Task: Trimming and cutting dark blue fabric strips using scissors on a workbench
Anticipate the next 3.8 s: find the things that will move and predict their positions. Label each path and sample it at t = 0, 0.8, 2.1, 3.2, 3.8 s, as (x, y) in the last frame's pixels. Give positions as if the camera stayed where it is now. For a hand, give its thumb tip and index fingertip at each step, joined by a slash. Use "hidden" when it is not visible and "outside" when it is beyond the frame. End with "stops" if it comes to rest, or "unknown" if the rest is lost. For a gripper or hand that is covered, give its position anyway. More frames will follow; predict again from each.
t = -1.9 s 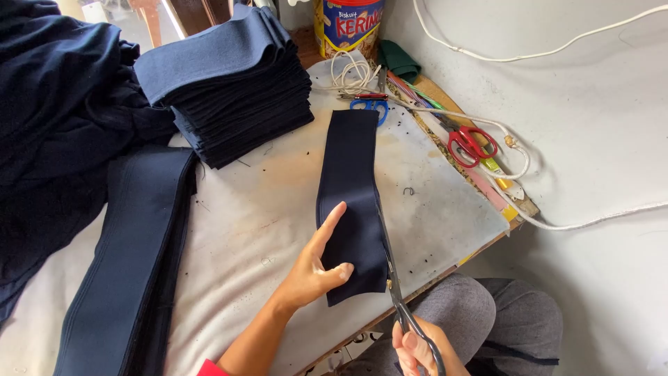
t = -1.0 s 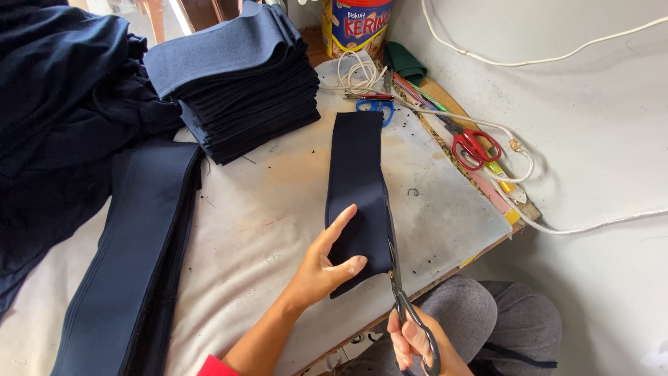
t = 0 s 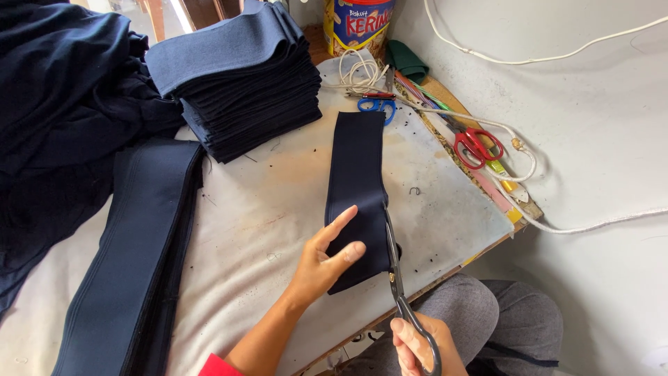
dark blue fabric strip: (357, 201) (361, 204) (363, 208) (363, 215) (362, 217)
left hand: (361, 245)/(355, 209) (363, 257)/(351, 205) (360, 262)/(354, 205) stops
right hand: (393, 318)/(399, 346) (394, 308)/(398, 339) (397, 304)/(396, 329) (402, 304)/(393, 327) (396, 309)/(400, 340)

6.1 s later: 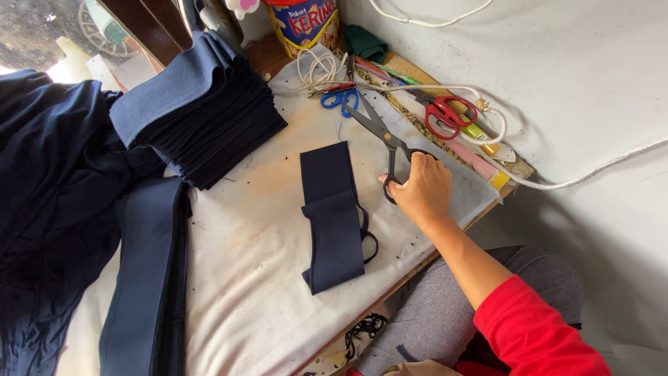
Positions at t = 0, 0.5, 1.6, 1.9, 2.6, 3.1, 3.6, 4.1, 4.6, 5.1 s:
large black-handled tailor scissors: (391, 142) (391, 140) (391, 280) (395, 287) (372, 269) (365, 269) (368, 268) (369, 271) (363, 269) (364, 266)
dark blue fabric strip: (333, 217) (334, 215) (305, 240) (307, 241) (319, 245) (320, 246) (321, 246) (325, 252) (320, 246) (321, 247)
right hand: (385, 180)/(411, 164) (387, 179)/(412, 162) (408, 316)/(412, 331) (414, 331)/(419, 336) (390, 320)/(381, 311) (374, 311)/(377, 319) (369, 309)/(384, 323) (377, 315)/(378, 319) (374, 308)/(371, 316) (366, 303)/(377, 320)

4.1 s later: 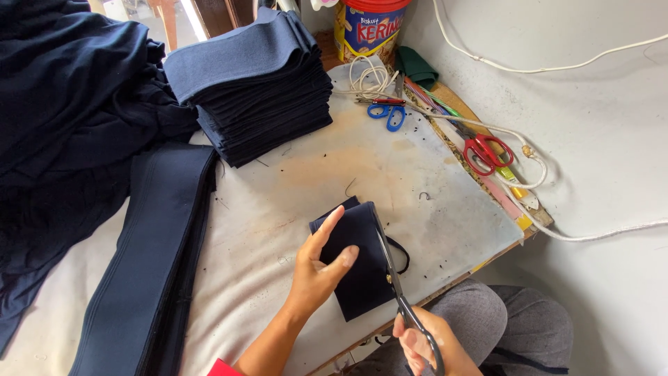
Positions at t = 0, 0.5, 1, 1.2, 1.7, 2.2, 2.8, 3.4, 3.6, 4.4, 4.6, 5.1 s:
left hand: (354, 251)/(341, 210) (357, 259)/(335, 207) (357, 259)/(339, 207) (355, 259)/(338, 207) (345, 242)/(336, 211) (352, 262)/(343, 210) (352, 258)/(342, 209) (363, 269)/(349, 213) (362, 269)/(349, 212) (355, 268)/(350, 214) stops
right hand: (402, 330)/(397, 335) (409, 322)/(394, 330) (399, 316)/(399, 335) (392, 317)/(399, 333) (393, 320)/(401, 340) (402, 319)/(396, 331) (392, 318)/(401, 337) (402, 312)/(391, 324) (398, 310)/(396, 328) (403, 317)/(389, 321) (399, 316)/(396, 327) (392, 313)/(402, 333)

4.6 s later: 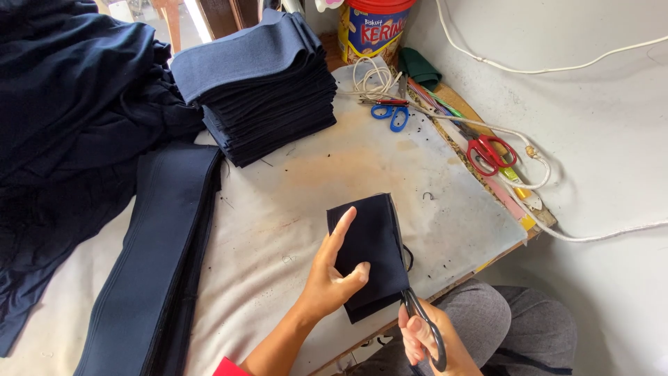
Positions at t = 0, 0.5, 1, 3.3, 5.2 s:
large black-handled tailor scissors: (405, 282) (405, 282) (410, 276) (461, 161) (461, 161)
dark blue fabric strip: (372, 251) (369, 251) (378, 256) (351, 257) (347, 254)
left hand: (360, 267)/(354, 211) (359, 265)/(351, 210) (365, 276)/(366, 218) outside (329, 201)/(325, 192)
right hand: (403, 315)/(401, 327) (397, 312)/(407, 332) (414, 303)/(399, 318) outside (389, 270)/(398, 274)

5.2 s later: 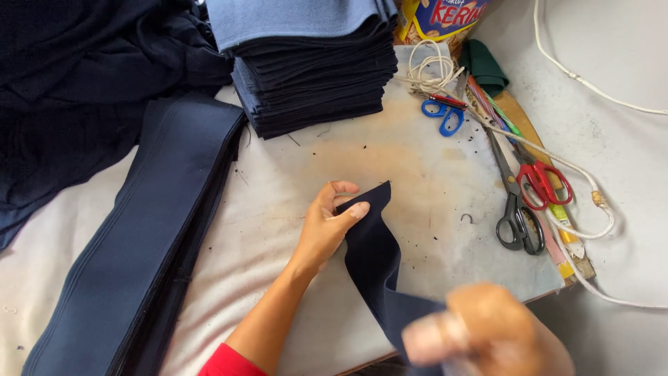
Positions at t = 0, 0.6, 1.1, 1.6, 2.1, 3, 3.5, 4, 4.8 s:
dark blue fabric strip: (381, 280) (369, 291) (389, 264) (393, 271) (394, 273) (400, 280) (400, 279) (395, 274) (343, 215)
left hand: (363, 206)/(358, 192) (357, 208)/(363, 198) (338, 195)/(340, 185) (367, 222)/(371, 196) (360, 227)/(376, 206) (376, 234)/(392, 229) (390, 242)/(397, 230) (381, 231)/(386, 224) (293, 181)/(292, 171)
right hand: (434, 317)/(448, 328) (479, 323)/(450, 342) (485, 256)/(468, 251) (413, 235)/(409, 228) (407, 225)/(407, 224) (416, 226)/(414, 225) (412, 230)/(407, 226) (388, 242)/(377, 231) (395, 220)/(401, 227)

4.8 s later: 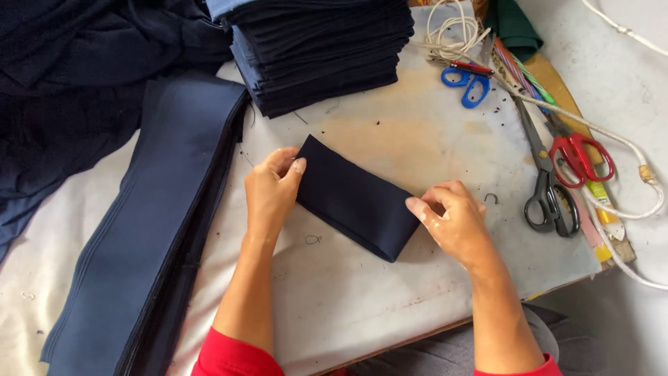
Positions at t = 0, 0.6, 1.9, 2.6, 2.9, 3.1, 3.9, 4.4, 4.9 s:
large black-handled tailor scissors: (544, 164) (544, 164) (544, 164) (544, 164) (541, 172) (545, 171) (520, 226) (465, 267) (441, 286)
dark blue fabric strip: (355, 198) (355, 202) (342, 203) (345, 210) (345, 214) (347, 216) (346, 220) stops
left hand: (301, 163)/(300, 153) (298, 169)/(296, 156) (399, 232)/(402, 204) (410, 236)/(410, 224) (412, 239)/(409, 228) (414, 241)/(410, 232) (408, 232)/(403, 240) (406, 249)/(406, 237) (403, 246)/(391, 245)
right hand: (411, 202)/(418, 209) (394, 254)/(397, 255) (410, 223)/(416, 211) (547, 201)/(567, 192) (544, 211)/(563, 202) (536, 212)/(549, 214) (504, 252)/(494, 248) (455, 321)/(454, 312) (421, 358)/(444, 332)

